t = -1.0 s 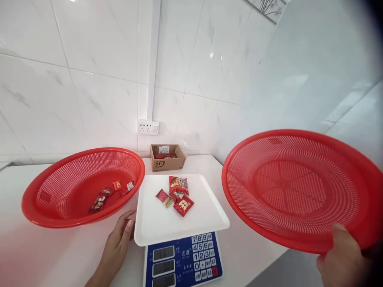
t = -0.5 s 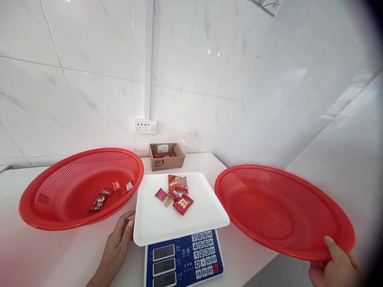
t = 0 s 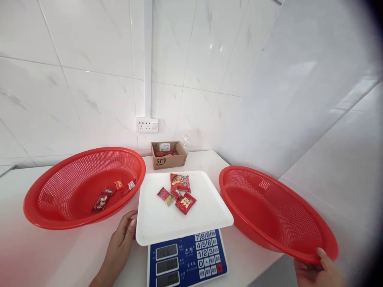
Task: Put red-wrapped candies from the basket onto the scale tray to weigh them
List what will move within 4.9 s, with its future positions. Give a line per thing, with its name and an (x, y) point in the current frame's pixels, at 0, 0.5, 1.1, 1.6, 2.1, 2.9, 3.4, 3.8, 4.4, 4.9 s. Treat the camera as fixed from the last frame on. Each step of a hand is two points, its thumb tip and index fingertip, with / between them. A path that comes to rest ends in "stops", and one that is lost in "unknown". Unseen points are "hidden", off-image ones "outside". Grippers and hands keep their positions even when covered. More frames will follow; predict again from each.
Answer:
empty red plastic basket: (275, 214) (293, 196) stops
dark red candy packet with gold lettering: (186, 203) (186, 203) (186, 203) (187, 208) (210, 188) (216, 203) (221, 213) (216, 214) stops
left hand: (135, 218)/(139, 212) (135, 218)/(138, 212) (129, 218)/(130, 214) (180, 208)/(181, 201) (204, 187)/(200, 186) (222, 202)/(218, 208) (218, 202)/(220, 205) (210, 201)/(211, 207) (180, 196)/(177, 193) (179, 198)/(183, 196)
right hand: (310, 249)/(315, 254) (280, 249)/(275, 266) (192, 204)/(181, 198) (191, 209)/(180, 200) (213, 187)/(203, 180) (220, 210)/(224, 218) (227, 214)/(228, 224) (223, 210)/(233, 225) (202, 194)/(198, 193) (203, 197)/(192, 189)

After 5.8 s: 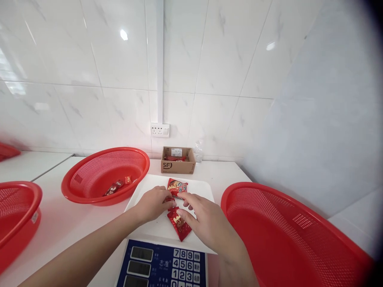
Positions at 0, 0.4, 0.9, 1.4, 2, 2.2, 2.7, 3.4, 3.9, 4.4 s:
small red candy: (171, 201) (171, 199) (183, 213) (186, 221) (189, 232) (189, 230) (182, 201) (185, 201) stops
pink and gold wrapped candy: (149, 194) (149, 194) (149, 194) (149, 194) (149, 194) (149, 194) (155, 196) (161, 198) (173, 212) (167, 220)
left hand: (174, 200)/(172, 204) (174, 203)/(174, 201) (181, 211)/(174, 213) (182, 217)/(178, 243) (182, 227)/(177, 249) (180, 222)/(179, 248) (162, 197)/(164, 200) (157, 189)/(161, 194) (168, 204)/(170, 211) (167, 209)/(162, 226)
right hand: (181, 208)/(175, 196) (181, 208)/(176, 195) (184, 218)/(192, 232) (183, 226)/(191, 242) (180, 240)/(198, 252) (178, 238)/(200, 250) (187, 196)/(193, 214) (176, 200)/(174, 196) (166, 214)/(180, 233) (159, 234)/(181, 239)

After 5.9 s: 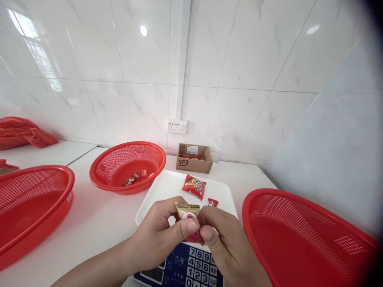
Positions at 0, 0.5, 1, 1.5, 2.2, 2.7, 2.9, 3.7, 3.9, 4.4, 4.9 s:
pink and gold wrapped candy: (190, 221) (201, 225) (204, 228) (200, 226) (193, 221) (189, 222) (190, 223) (200, 221) (199, 219) (197, 220) (195, 209)
left hand: (198, 216)/(190, 228) (199, 221)/(193, 239) (208, 244)/(195, 251) (205, 237)/(183, 246) (204, 225)/(190, 239) (206, 227)/(186, 238) (209, 230)/(182, 237) (204, 231)/(195, 235) (198, 221)/(191, 230) (186, 204)/(180, 223) (186, 210)/(184, 211)
right hand: (198, 229)/(201, 241) (197, 218)/(203, 238) (199, 225)/(206, 247) (207, 229)/(207, 244) (202, 214)/(209, 237) (198, 215)/(208, 240) (198, 215)/(206, 242) (203, 213)/(207, 237) (203, 211)/(204, 233) (206, 212)/(206, 239) (201, 216)/(197, 212)

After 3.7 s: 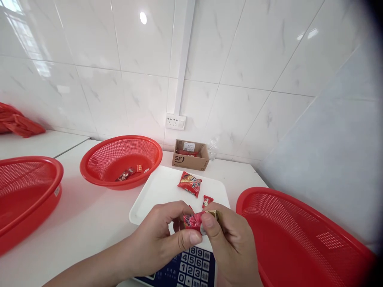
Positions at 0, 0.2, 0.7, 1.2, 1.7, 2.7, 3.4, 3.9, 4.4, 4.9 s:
pink and gold wrapped candy: (197, 220) (197, 217) (195, 218) (192, 207) (192, 222) (192, 211) (179, 205) (173, 203) (173, 203) hidden
large red snack packet: (189, 183) (189, 183) (189, 183) (189, 183) (189, 183) (189, 183) (189, 183) (193, 184) (199, 179) (213, 200)
left hand: (203, 231)/(193, 234) (197, 221)/(189, 229) (185, 203)/(178, 222) (186, 209)/(182, 210) (188, 222)/(198, 215) (190, 216)/(189, 198) (170, 198)/(176, 200) (184, 188)/(189, 185) (189, 177)/(189, 182) (196, 197)/(200, 191)
right hand: (202, 212)/(205, 237) (202, 210)/(202, 232) (205, 211)/(204, 238) (200, 215)/(196, 211) (196, 222)/(193, 216) (213, 207)/(201, 198) (218, 194)/(212, 194) (219, 193)/(213, 194) (221, 188)/(221, 174) (206, 196)/(201, 196)

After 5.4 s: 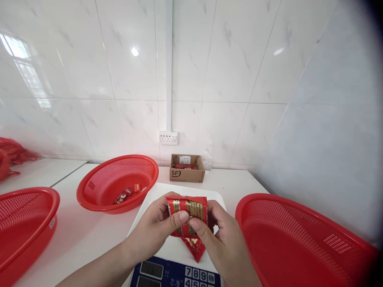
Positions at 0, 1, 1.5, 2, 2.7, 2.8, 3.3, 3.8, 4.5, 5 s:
large red snack packet: (187, 216) (182, 229) (183, 225) (186, 208) (188, 210) (189, 209) (181, 223) (168, 250) (185, 209) (180, 199)
left hand: (188, 212)/(188, 210) (181, 202)/(176, 217) (171, 198)/(175, 206) (183, 210)/(178, 186) (186, 220)/(186, 201) (186, 221)/(189, 209) (178, 239)/(184, 222) (161, 254)/(172, 232) (130, 227)/(133, 213) (132, 226)/(137, 213)
right hand: (191, 215)/(192, 216) (180, 230)/(185, 238) (183, 227)/(180, 220) (206, 212)/(201, 188) (197, 212)/(194, 219) (198, 212)/(195, 219) (194, 231)/(190, 218) (175, 264)/(175, 222) (188, 217)/(185, 201) (188, 210)/(186, 192)

